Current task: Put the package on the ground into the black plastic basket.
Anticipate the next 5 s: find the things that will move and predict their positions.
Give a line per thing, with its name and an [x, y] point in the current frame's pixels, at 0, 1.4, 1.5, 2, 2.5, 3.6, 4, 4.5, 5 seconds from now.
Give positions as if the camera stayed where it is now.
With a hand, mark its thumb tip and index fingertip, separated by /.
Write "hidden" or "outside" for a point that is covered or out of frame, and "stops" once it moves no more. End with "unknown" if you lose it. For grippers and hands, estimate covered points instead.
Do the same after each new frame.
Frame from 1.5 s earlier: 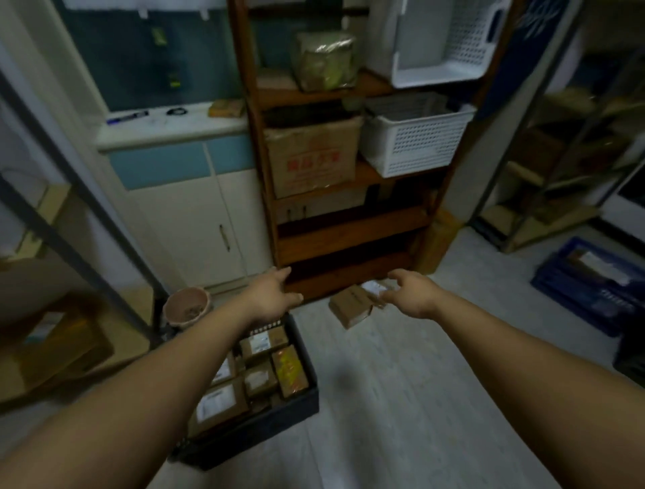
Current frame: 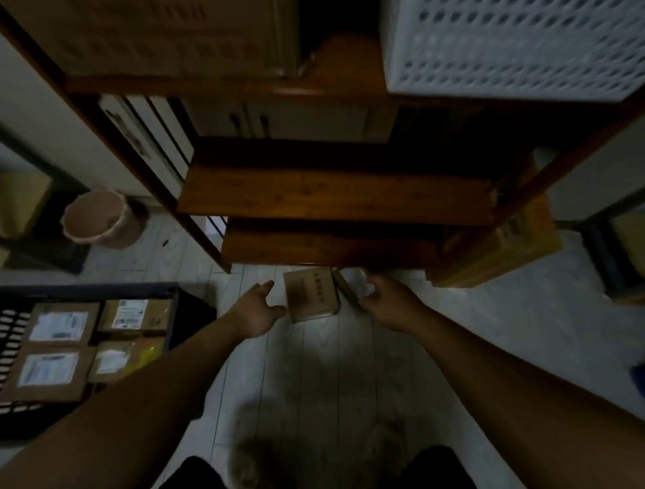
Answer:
square cardboard box with black Chinese characters: [310, 293] [270, 304] [248, 303] outside hidden outside outside [11, 336] [3, 352]
left hand: [287, 305]/[268, 276] [238, 342]/[220, 308] [201, 355]/[186, 310] unknown
right hand: [357, 295]/[360, 284] [291, 335]/[302, 285] [269, 344]/[285, 276] unknown

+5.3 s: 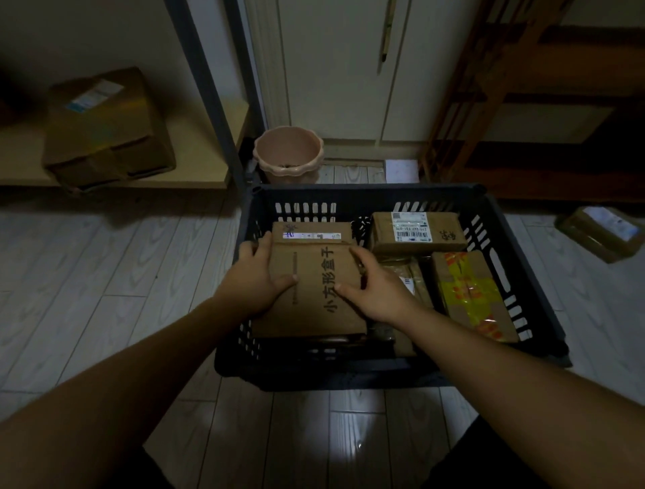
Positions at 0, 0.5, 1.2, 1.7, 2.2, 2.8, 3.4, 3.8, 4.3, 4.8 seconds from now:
square cardboard box with black Chinese characters: [309, 289] [301, 311] [291, 314] [294, 309] stops
left hand: [298, 272]/[267, 225] [286, 277]/[276, 246] [291, 300]/[267, 246] [283, 303]/[259, 259] unknown
right hand: [335, 284]/[347, 244] [319, 306]/[332, 252] [296, 331]/[299, 276] [298, 326]/[310, 267] unknown

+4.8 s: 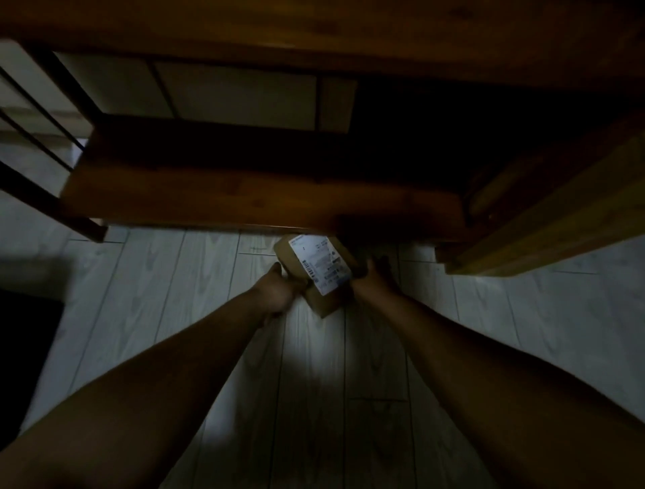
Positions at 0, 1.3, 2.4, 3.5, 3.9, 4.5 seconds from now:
small brown parcel with white shipping label: [319, 270] hidden hidden outside outside outside

